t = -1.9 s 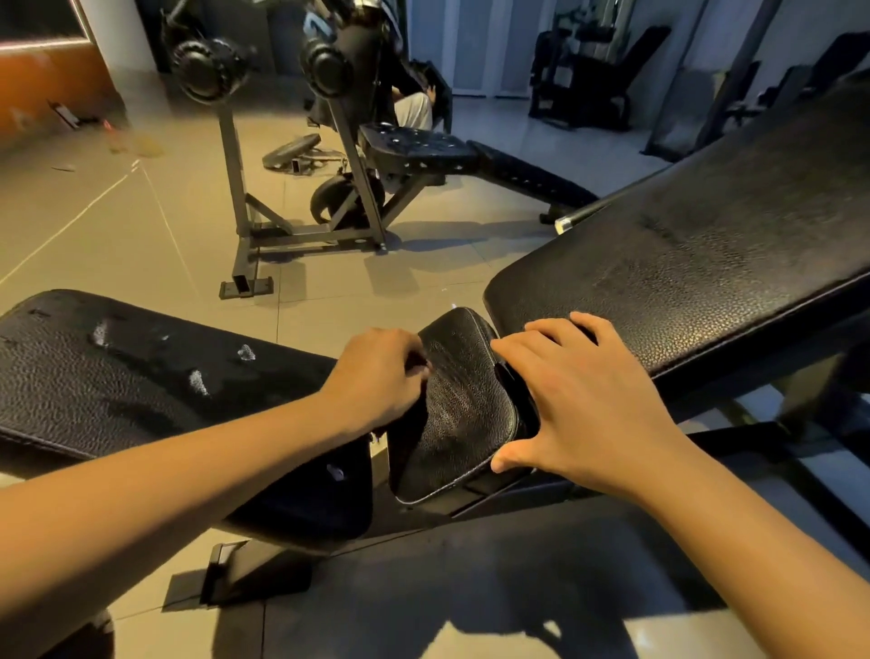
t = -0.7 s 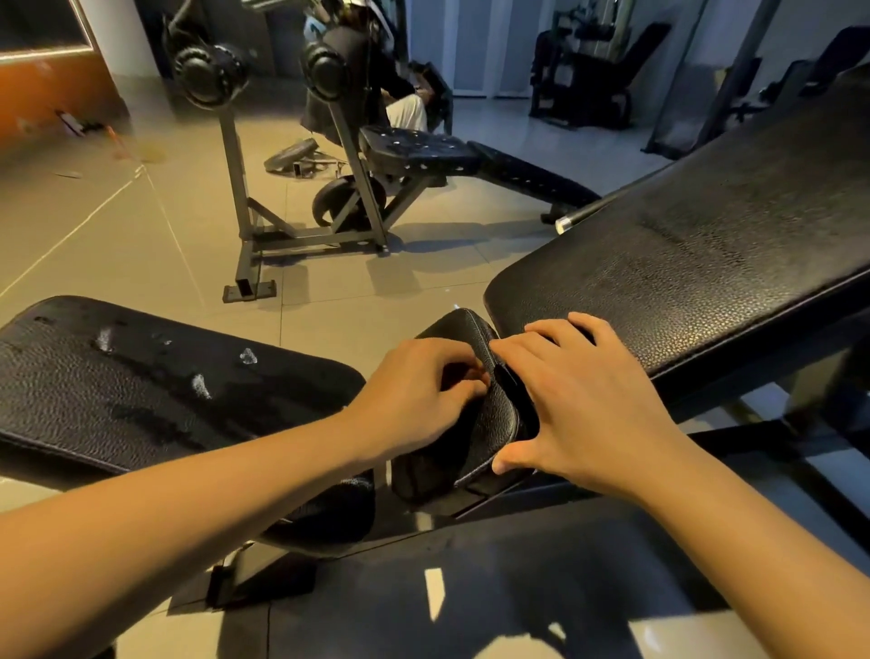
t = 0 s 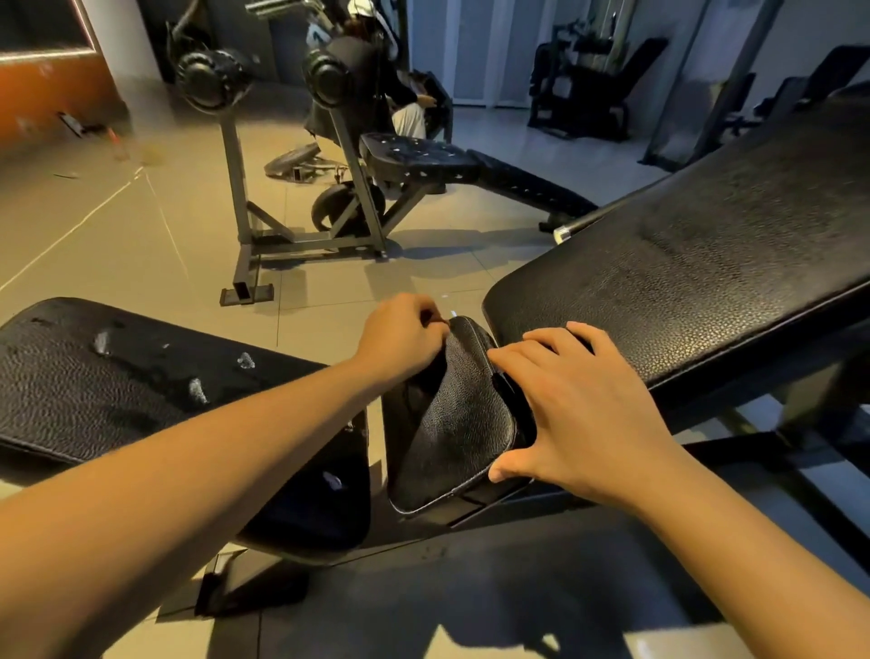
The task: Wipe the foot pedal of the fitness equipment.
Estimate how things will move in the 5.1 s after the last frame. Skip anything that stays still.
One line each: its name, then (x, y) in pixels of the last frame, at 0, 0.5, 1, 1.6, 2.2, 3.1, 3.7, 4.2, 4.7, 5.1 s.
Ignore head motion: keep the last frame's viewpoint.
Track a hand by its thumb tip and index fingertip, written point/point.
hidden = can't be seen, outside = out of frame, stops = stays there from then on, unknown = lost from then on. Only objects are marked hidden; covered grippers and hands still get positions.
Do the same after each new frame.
reddish-brown cleaning cloth: hidden hidden (468, 421) (469, 420) (434, 326) (427, 417) (450, 434) (455, 428) (449, 359) (458, 339)
left hand: (446, 323)/(444, 325) (468, 338)/(467, 337) (485, 430)/(484, 421) (482, 429)/(483, 419) (438, 317)/(419, 310) (439, 409)/(435, 396) (455, 444)/(449, 425) (449, 427)/(447, 419) (439, 351)/(441, 338) (454, 331)/(454, 318)
right hand: (483, 480)/(495, 362) (485, 478)/(497, 363) (482, 476)/(498, 331) (483, 479)/(500, 346) (485, 479)/(503, 363) (485, 476)/(502, 361) (484, 479)/(505, 365) (484, 476)/(500, 363) (485, 480)/(500, 363) (484, 481)/(501, 345)

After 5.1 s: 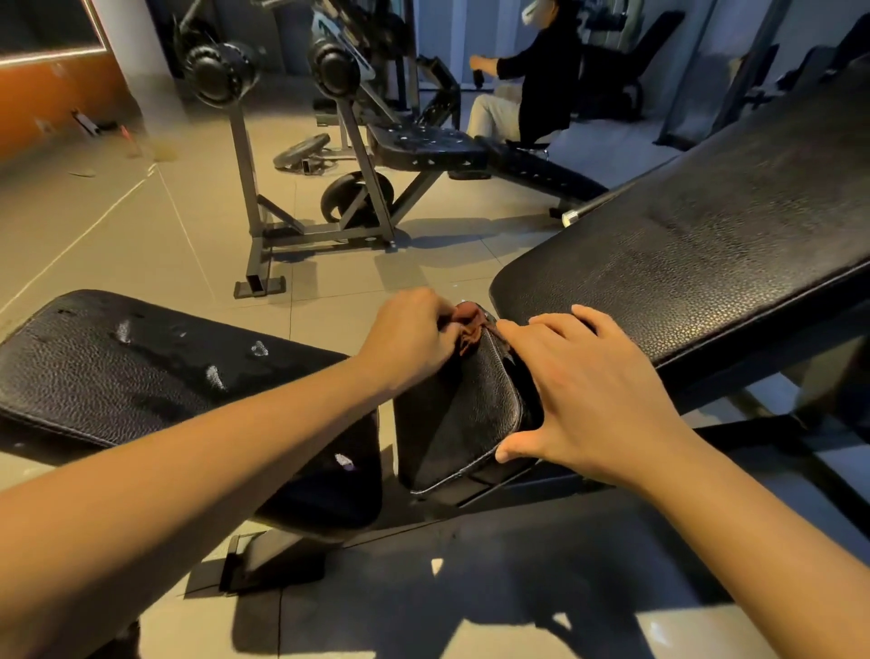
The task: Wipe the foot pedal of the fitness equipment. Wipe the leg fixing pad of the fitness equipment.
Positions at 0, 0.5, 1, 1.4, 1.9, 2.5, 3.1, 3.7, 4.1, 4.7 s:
reddish-brown cleaning cloth: (466, 325) (475, 307) (482, 315) (503, 391) (496, 398) (438, 490) (347, 538) (201, 577) (61, 590) (65, 565)
left hand: (462, 316)/(461, 304) (465, 297)/(458, 296) (482, 309)/(473, 308) (507, 387)/(491, 383) (494, 394)/(479, 393) (436, 490)/(416, 494) (347, 542)/(333, 479) (220, 532)/(212, 556) (54, 545)/(66, 589) (21, 505)/(11, 558)
right hand: (492, 462)/(508, 329) (494, 460)/(510, 325) (493, 459)/(512, 311) (491, 453)/(508, 295) (494, 452)/(510, 298) (489, 450)/(498, 311) (372, 516)/(360, 506) (169, 649)/(192, 529) (35, 631)/(74, 534) (154, 500)/(115, 502)

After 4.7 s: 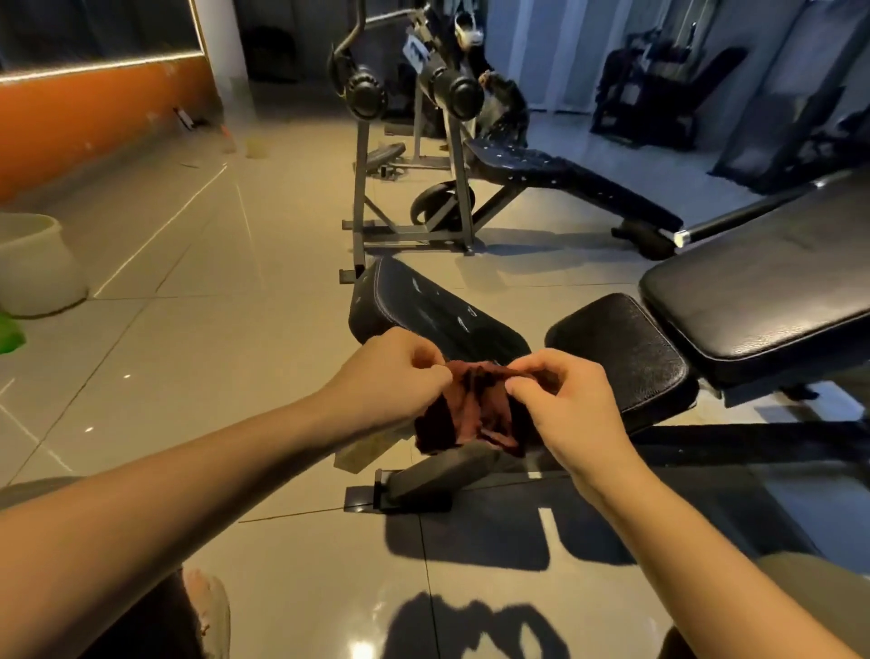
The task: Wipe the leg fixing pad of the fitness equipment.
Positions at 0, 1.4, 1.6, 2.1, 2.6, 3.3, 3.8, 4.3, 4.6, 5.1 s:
reddish-brown cleaning cloth: (472, 405) (463, 465) (483, 472) (467, 432) (474, 436) (464, 425) (501, 460) (492, 450) (505, 452) (500, 436)
left hand: (448, 369)/(451, 395) (459, 454)/(446, 455) (452, 455)/(456, 430) (423, 385)/(437, 340) (411, 372)/(433, 334) (414, 371)/(431, 330) (410, 369)/(430, 330) (415, 372)/(433, 333) stops
right hand: (511, 378)/(500, 373) (481, 438)/(480, 443) (514, 453)/(513, 452) (496, 417)/(499, 417) (505, 425)/(500, 423) (496, 411)/(491, 410) (532, 445)/(525, 444) (516, 436)/(511, 435) (532, 439)/(528, 437) (518, 424)/(516, 423)

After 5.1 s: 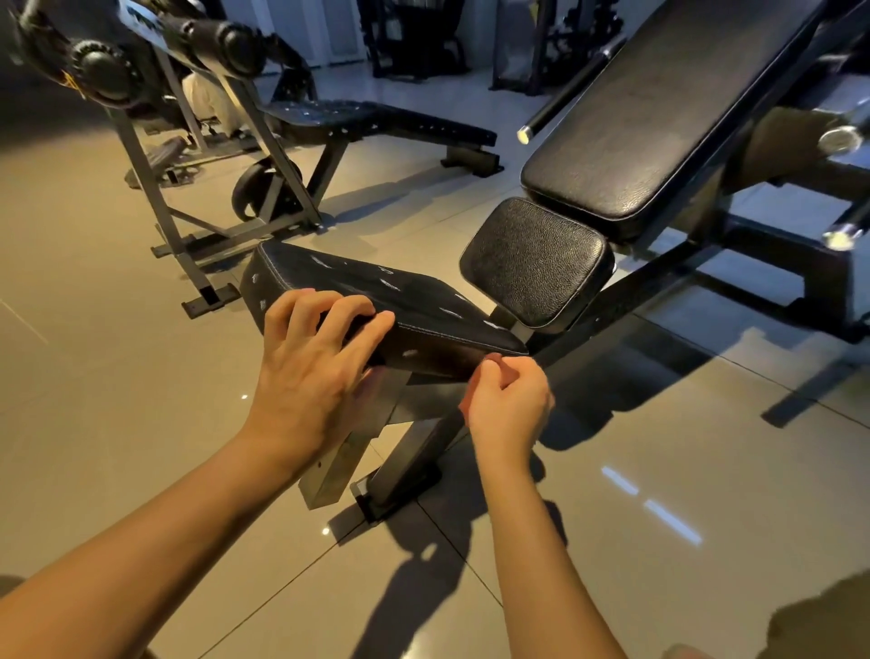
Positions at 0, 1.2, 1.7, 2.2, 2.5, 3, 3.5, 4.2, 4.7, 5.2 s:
reddish-brown cleaning cloth: (483, 380) (495, 394) (447, 391) (456, 389) (433, 395) (476, 392) (499, 394) (473, 394) (481, 402) (427, 392)
left hand: (373, 360)/(371, 305) (377, 358)/(370, 308) (378, 359)/(371, 308) (379, 358)/(371, 307) (376, 359)/(371, 307) (379, 359)/(371, 308) (379, 360)/(371, 308) (378, 358)/(370, 307) (357, 368)/(357, 306) (329, 363)/(307, 289)
right hand: (494, 359)/(491, 360) (509, 368)/(509, 369) (464, 366)/(462, 367) (481, 360)/(477, 361) (444, 370)/(440, 370) (496, 365)/(495, 364) (514, 367)/(513, 370) (493, 366)/(489, 367) (504, 371)/(500, 371) (441, 354)/(436, 362)

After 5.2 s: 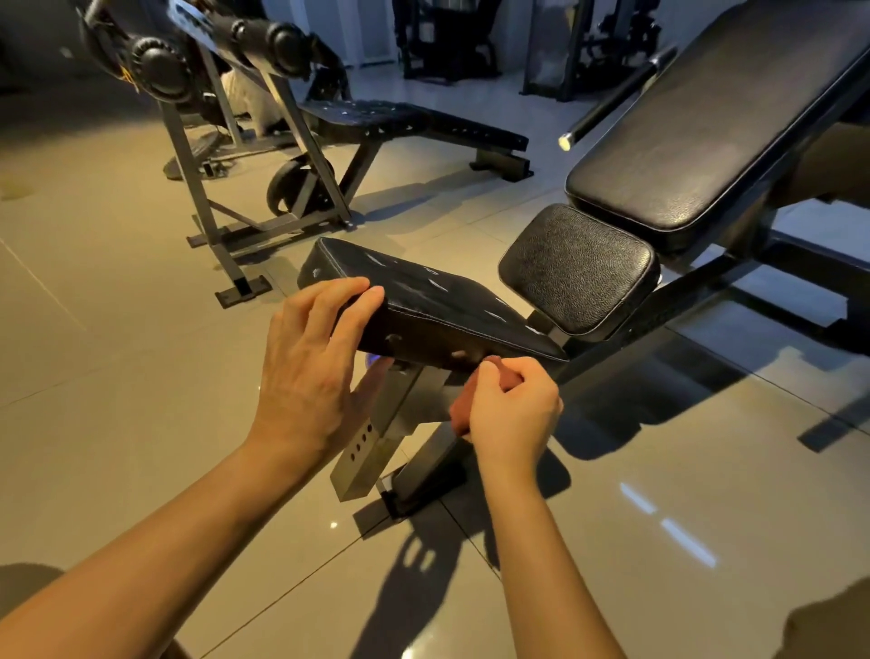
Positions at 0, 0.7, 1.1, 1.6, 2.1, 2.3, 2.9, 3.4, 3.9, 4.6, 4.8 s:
reddish-brown cleaning cloth: (474, 393) (494, 390) (502, 389) (484, 381) (451, 373) (462, 378) (534, 400) (521, 395) (499, 391) (398, 372) (402, 376)
left hand: (381, 359)/(367, 285) (384, 358)/(368, 285) (386, 357)/(367, 285) (386, 358)/(369, 286) (386, 356)/(369, 286) (385, 356)/(367, 285) (390, 358)/(370, 284) (389, 360)/(369, 286) (388, 361)/(369, 287) (360, 353)/(347, 274) (350, 352)/(349, 276)
right hand: (489, 356)/(486, 364) (509, 362)/(502, 365) (513, 367)/(509, 375) (489, 358)/(485, 363) (453, 346)/(452, 351) (481, 353)/(478, 356) (550, 373)/(549, 372) (536, 366)/(537, 369) (514, 363)/(514, 366) (397, 340)/(402, 346) (405, 335)/(408, 345)

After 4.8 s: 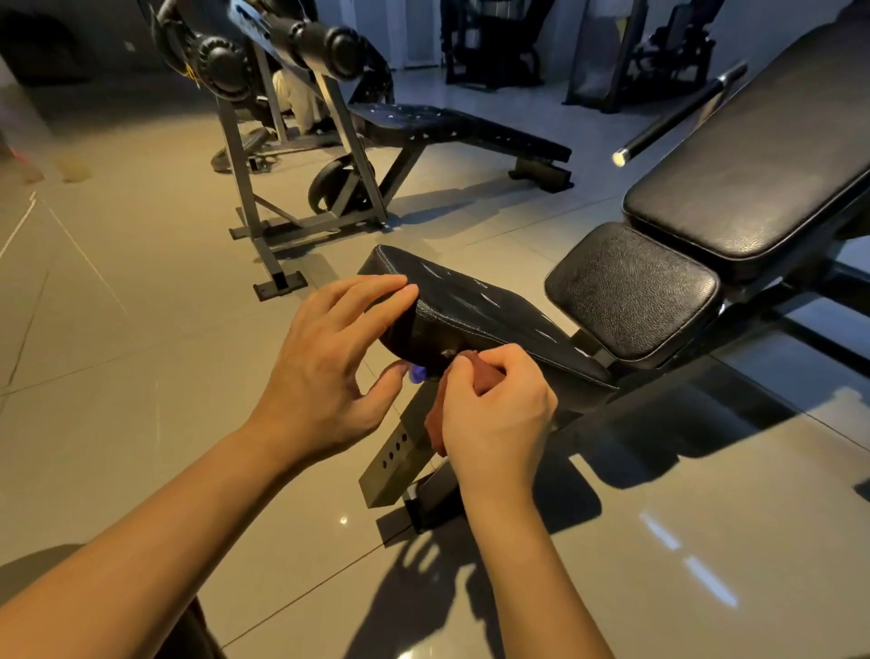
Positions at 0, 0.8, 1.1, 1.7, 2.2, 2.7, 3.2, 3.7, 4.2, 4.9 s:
reddish-brown cleaning cloth: (455, 394) (488, 385) (500, 402) (446, 377) (442, 388) (490, 406) (541, 415) (564, 422) (572, 432) (510, 415)
left hand: (405, 365)/(409, 287) (406, 353)/(410, 284) (396, 350)/(409, 283) (399, 345)/(409, 285) (399, 341)/(408, 283) (400, 342)/(406, 286) (424, 350)/(407, 283) (430, 349)/(409, 284) stops
right hand: (461, 352)/(464, 362) (484, 357)/(484, 366) (510, 365)/(511, 374) (445, 352)/(448, 364) (444, 354)/(449, 359) (503, 372)/(504, 381) (563, 381)/(565, 384) (589, 392)/(588, 395) (594, 401)/(594, 404) (533, 379)/(534, 385)

